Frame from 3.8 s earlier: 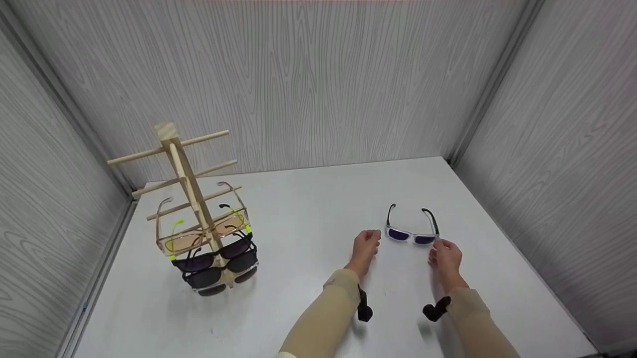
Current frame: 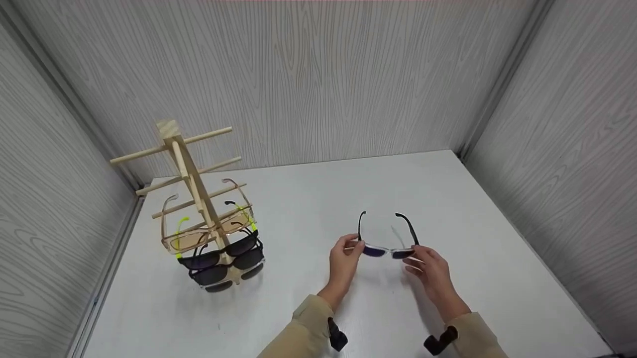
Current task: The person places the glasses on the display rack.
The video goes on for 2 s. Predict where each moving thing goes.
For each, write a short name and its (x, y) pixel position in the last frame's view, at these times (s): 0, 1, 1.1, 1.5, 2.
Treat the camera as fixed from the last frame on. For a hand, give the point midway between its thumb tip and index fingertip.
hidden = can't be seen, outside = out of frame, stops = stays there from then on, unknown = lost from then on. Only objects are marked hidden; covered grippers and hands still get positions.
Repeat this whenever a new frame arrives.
clear-framed sunglasses with purple lenses and black arms: (389, 251) (369, 256) (367, 256) (362, 256) (355, 252)
left hand: (357, 234) (332, 240) (330, 240) (323, 242) (311, 242)
right hand: (409, 242) (390, 243) (388, 243) (383, 240) (374, 231)

